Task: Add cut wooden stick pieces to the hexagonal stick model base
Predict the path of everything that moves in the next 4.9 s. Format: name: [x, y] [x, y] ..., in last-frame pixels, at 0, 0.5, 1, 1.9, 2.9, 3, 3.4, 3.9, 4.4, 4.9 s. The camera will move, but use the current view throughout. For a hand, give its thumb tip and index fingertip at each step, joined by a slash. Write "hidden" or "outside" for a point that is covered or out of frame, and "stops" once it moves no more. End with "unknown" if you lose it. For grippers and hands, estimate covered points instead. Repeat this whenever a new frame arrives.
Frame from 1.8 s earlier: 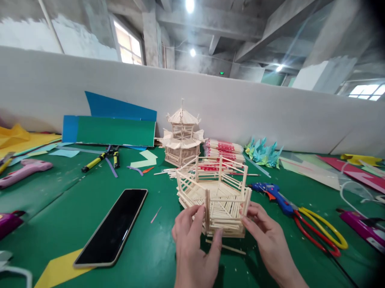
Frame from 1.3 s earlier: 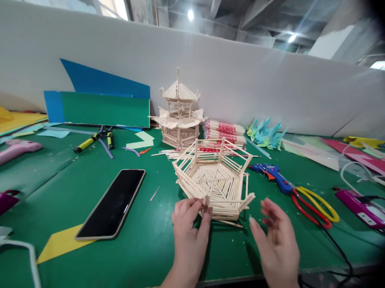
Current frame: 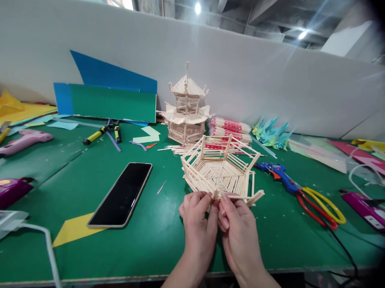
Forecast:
left hand: [213, 202]/[217, 200] [212, 202]/[216, 199] [212, 202]/[216, 200] [213, 203]/[216, 199] [213, 203]/[216, 198] [213, 203]/[216, 198] [212, 203]/[215, 198] [212, 203]/[215, 197] [211, 210]/[211, 197] [211, 201]/[217, 203]
right hand: [224, 195]/[223, 202] [223, 195]/[222, 203] [224, 195]/[223, 202] [224, 194]/[222, 202] [226, 193]/[222, 201] [226, 193]/[222, 203] [227, 193]/[224, 202] [225, 193]/[223, 202] [255, 230]/[267, 221] [252, 207]/[251, 203]

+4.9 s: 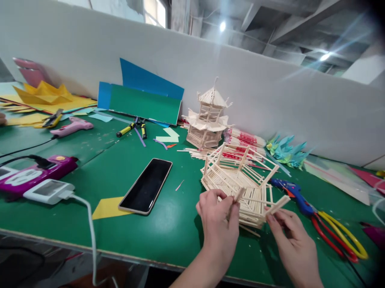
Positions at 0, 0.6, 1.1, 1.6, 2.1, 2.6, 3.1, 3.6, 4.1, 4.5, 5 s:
short wooden stick: [248, 230] [248, 230] [248, 230] [248, 230] [248, 230] [243, 222] [288, 224] [271, 198] stops
left hand: [231, 204]/[236, 207] [267, 170]/[262, 176] [270, 166]/[265, 174] [251, 174]/[244, 178] [234, 201]/[231, 202] [236, 192]/[234, 194] [231, 204]/[228, 196] [273, 201]/[272, 203] [271, 195]/[274, 205] [270, 197]/[271, 207] [267, 197]/[269, 206]
right hand: [269, 218]/[267, 214] [289, 185]/[284, 184] [294, 185]/[285, 185] [280, 192]/[274, 193] [265, 216]/[261, 215] [256, 232]/[248, 229] [300, 241]/[295, 232] [281, 206]/[271, 197] [280, 206]/[267, 196] [280, 209]/[275, 193] [278, 206]/[275, 197]

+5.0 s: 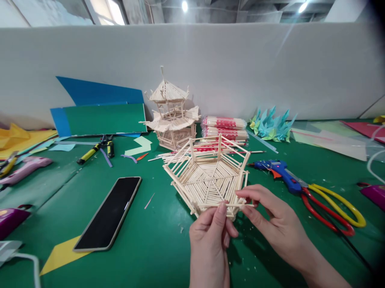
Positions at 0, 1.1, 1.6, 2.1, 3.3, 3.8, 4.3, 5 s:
short wooden stick: [229, 206] [229, 203] [226, 204] [238, 201] [226, 205] [225, 206] [224, 204] [235, 200]
left hand: [226, 204]/[232, 213] [227, 204]/[233, 216] [243, 237]/[249, 234] [235, 204]/[236, 198] [236, 231]/[238, 231] [225, 223]/[228, 220] [225, 222]/[228, 221] [237, 203]/[237, 198]
right hand: [244, 209]/[238, 199] [252, 208]/[248, 197] [252, 208]/[250, 206] [252, 207]/[250, 206] [253, 211]/[251, 208] [254, 213]/[254, 213] [253, 211]/[252, 209] [252, 206]/[249, 205]

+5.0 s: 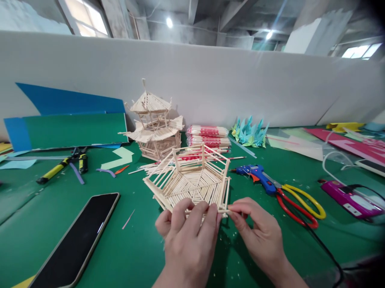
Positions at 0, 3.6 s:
short wooden stick: [208, 211] [212, 166]
scissors with red and yellow handles: [295, 202] [238, 203]
left hand: [216, 212]/[216, 208] [204, 176]/[212, 172]
right hand: [231, 214]/[228, 213] [234, 188]/[238, 211]

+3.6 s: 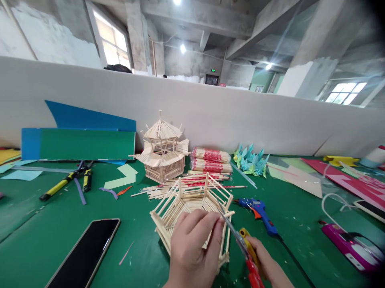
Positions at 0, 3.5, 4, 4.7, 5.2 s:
short wooden stick: [224, 215] [247, 229] [249, 235] [244, 235] [246, 242]
scissors with red and yellow handles: [243, 246] hidden [255, 262] [253, 264] [255, 272]
left hand: [216, 224]/[224, 223] [240, 236]/[238, 234] [239, 242]/[243, 250] [235, 241]/[236, 262] [243, 244]/[239, 273]

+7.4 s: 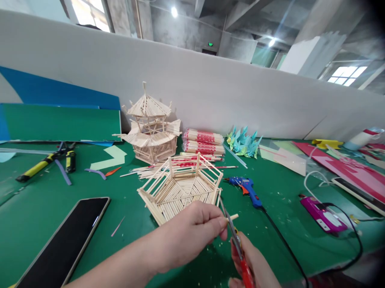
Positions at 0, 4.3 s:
short wooden stick: [229, 219] [234, 259]
left hand: [230, 221]/[225, 245] [224, 274]/[224, 284]

